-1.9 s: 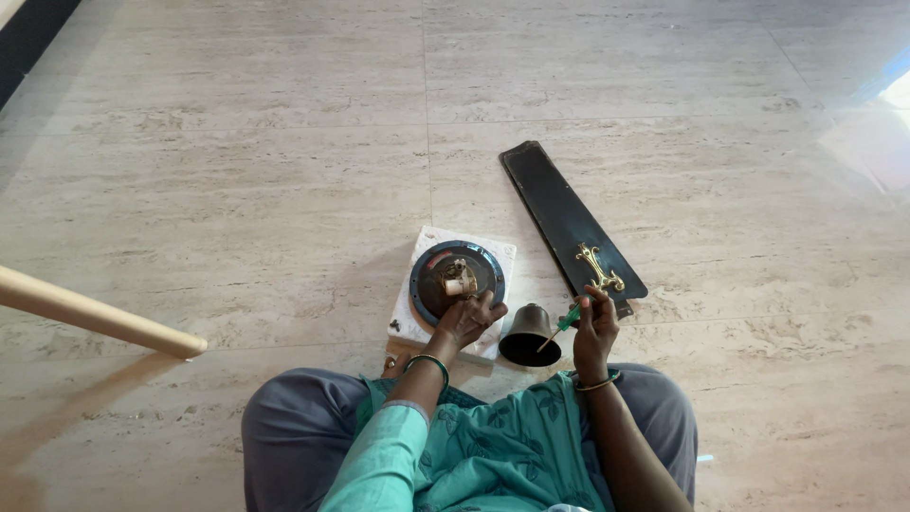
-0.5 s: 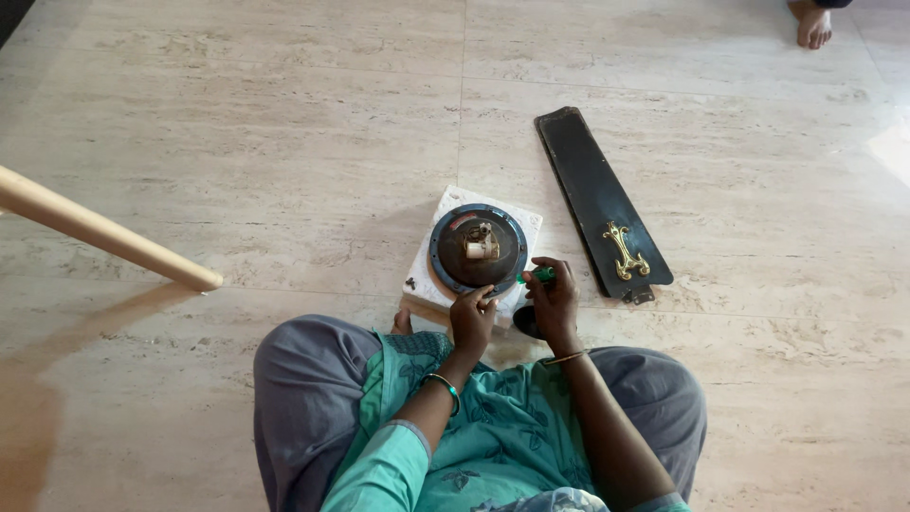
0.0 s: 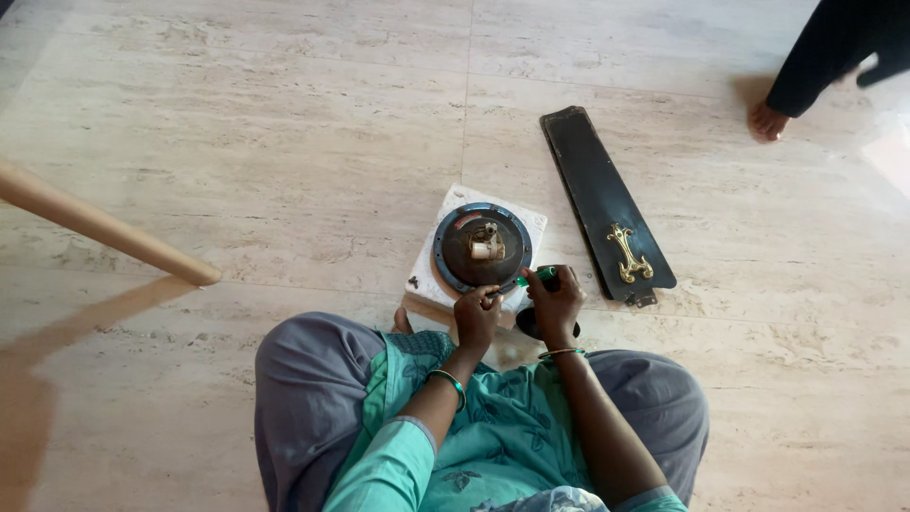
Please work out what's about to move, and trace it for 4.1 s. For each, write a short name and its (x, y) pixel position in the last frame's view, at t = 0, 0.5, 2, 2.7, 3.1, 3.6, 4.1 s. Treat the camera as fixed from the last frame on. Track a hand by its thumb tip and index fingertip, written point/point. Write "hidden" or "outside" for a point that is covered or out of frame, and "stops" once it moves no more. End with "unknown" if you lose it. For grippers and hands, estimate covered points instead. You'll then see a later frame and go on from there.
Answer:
green-handled screwdriver: (529, 279) (524, 278) (505, 288) (511, 287) (513, 286) (572, 295) (595, 294)
right hand: (524, 270)/(540, 277) (513, 272)/(528, 267) (511, 288)/(506, 276) (511, 290)/(516, 274) (515, 291)/(516, 270) (598, 289)/(595, 279) (626, 287)/(624, 279)

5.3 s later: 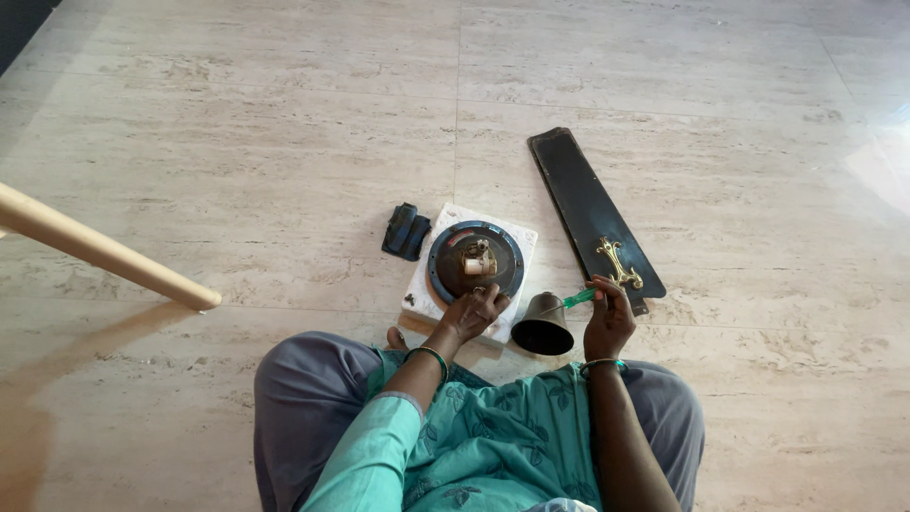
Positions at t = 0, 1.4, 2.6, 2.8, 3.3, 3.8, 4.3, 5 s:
green-handled screwdriver: (573, 300) (575, 312) (591, 286) (593, 287) (602, 286) stops
black bell-shaped fan canopy: (543, 326) (543, 326) (565, 300) (564, 299) (587, 308) stops
right hand: (598, 291)/(598, 281) (599, 288)/(595, 280) (578, 288)/(586, 281) (578, 283)/(588, 282) (597, 287)/(607, 287) (598, 276)/(611, 282) stops

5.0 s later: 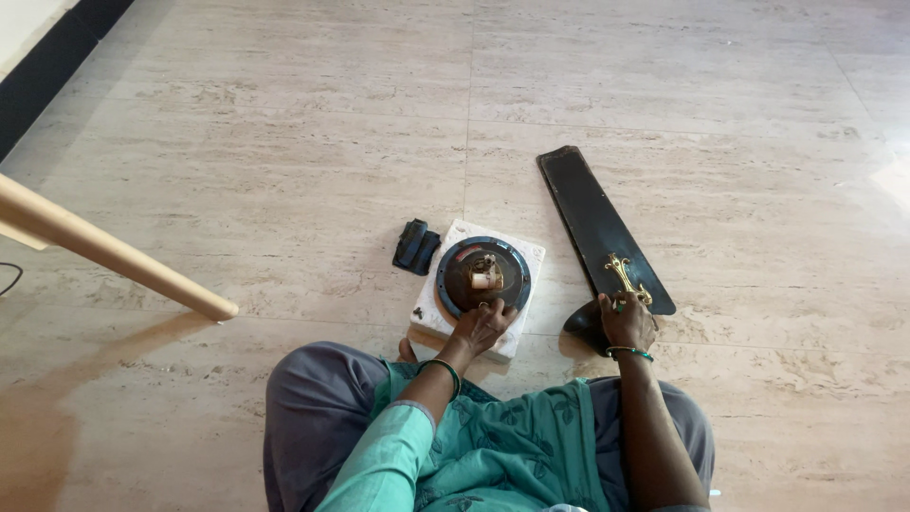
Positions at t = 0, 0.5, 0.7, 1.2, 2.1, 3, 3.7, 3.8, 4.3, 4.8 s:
green-handled screwdriver: (617, 303) (620, 306) (626, 312) (591, 316) (594, 300) (530, 237) (528, 237) (528, 237) (523, 238) (517, 235)
black bell-shaped fan canopy: (586, 326) (583, 329) (583, 335) (580, 303) stops
left hand: (500, 319)/(504, 313) (493, 333)/(492, 342) (458, 345)/(463, 343) (506, 350)/(501, 352) (506, 358)/(504, 340) (408, 273)/(410, 274) (408, 272)/(410, 275) (408, 273)/(410, 276) (425, 289)/(423, 304) (429, 296)/(428, 310)
right hand: (600, 295)/(617, 297) (606, 293)/(616, 296) (611, 300)/(620, 301) (577, 305)/(584, 300) (595, 304)/(593, 277) (531, 230)/(537, 212) (530, 232)/(532, 213) (529, 232)/(530, 214) (522, 234)/(521, 215) (518, 239)/(516, 219)

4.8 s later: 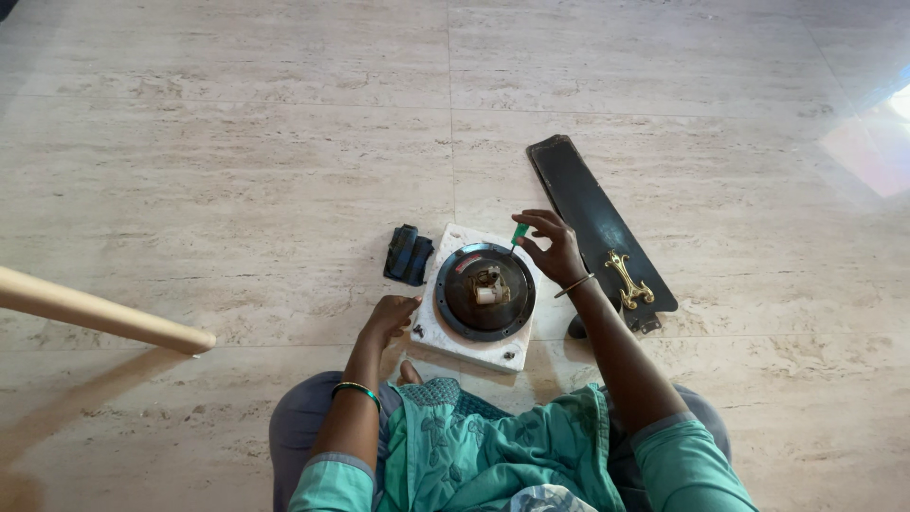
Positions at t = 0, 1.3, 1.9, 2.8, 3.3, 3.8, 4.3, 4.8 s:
green-handled screwdriver: (518, 236) (517, 238) (518, 237) (520, 234) (539, 236) (627, 302) (634, 318) (632, 308)
left hand: (418, 298)/(417, 312) (423, 299)/(417, 320) (421, 300)/(416, 319) (421, 299)/(414, 319) (436, 272)/(434, 263) (511, 257)/(510, 255) (510, 253)/(501, 249) (512, 253)/(502, 244)
right hand: (519, 240)/(517, 219) (512, 237)/(516, 225) (519, 229)/(519, 213) (520, 228)/(520, 212) (557, 227)/(553, 218) (655, 299)/(658, 292) (657, 314)/(660, 307) (656, 304)/(660, 296)

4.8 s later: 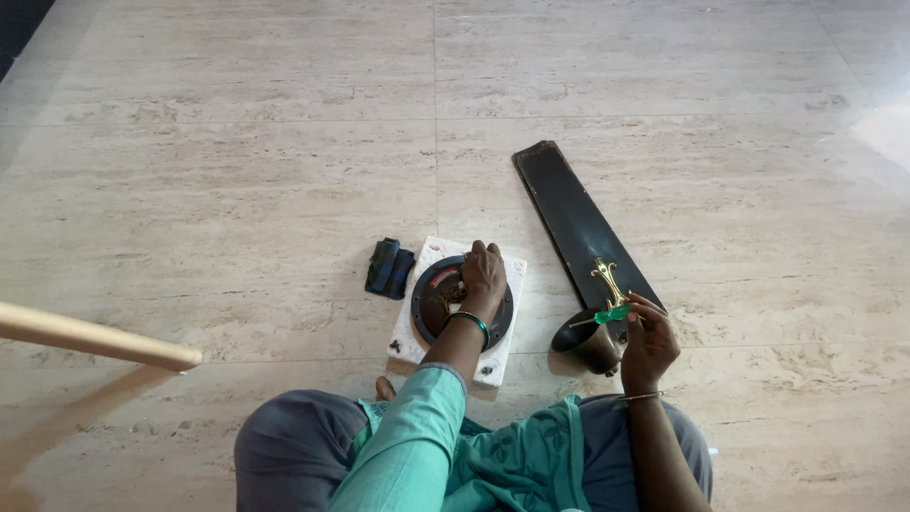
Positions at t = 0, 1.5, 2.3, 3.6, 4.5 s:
green-handled screwdriver: (606, 317) (605, 314) (601, 314) (498, 247) (466, 250)
left hand: (496, 266)/(486, 257) (492, 262)/(481, 258) (499, 271)/(485, 260) (362, 330)/(359, 325) (367, 321)/(370, 317)
right hand: (630, 313)/(634, 305) (630, 308)/(632, 304) (625, 308)/(629, 302) (503, 234)/(515, 226) (466, 242)/(462, 230)

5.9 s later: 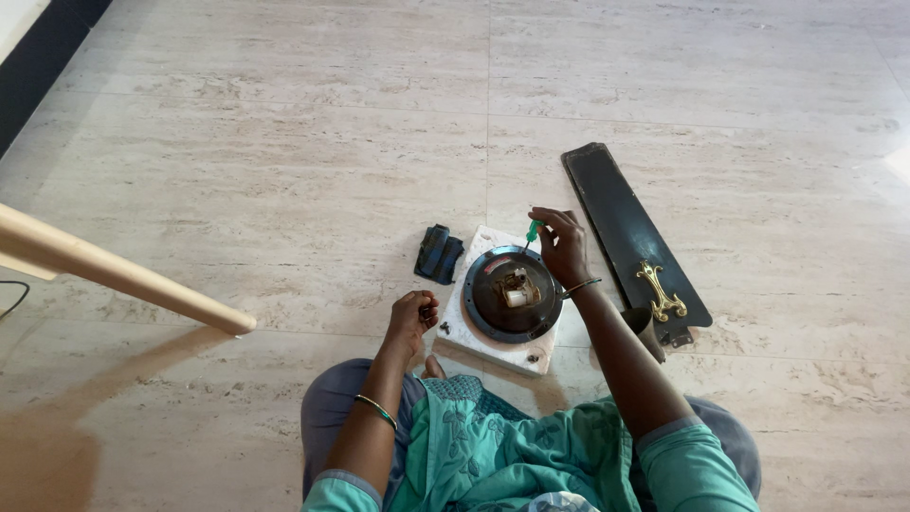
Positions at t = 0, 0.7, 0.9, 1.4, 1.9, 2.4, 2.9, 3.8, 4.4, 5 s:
green-handled screwdriver: (532, 233) (531, 238) (534, 231) (536, 230) (533, 230) (534, 227) (548, 216) (572, 266) hidden hidden
right hand: (538, 227)/(531, 214) (532, 226)/(530, 216) (538, 225)/(530, 208) (542, 219)/(536, 206) (535, 220)/(528, 209) (536, 217)/(529, 205) (563, 205)/(557, 196) (522, 247)/(533, 249) stops

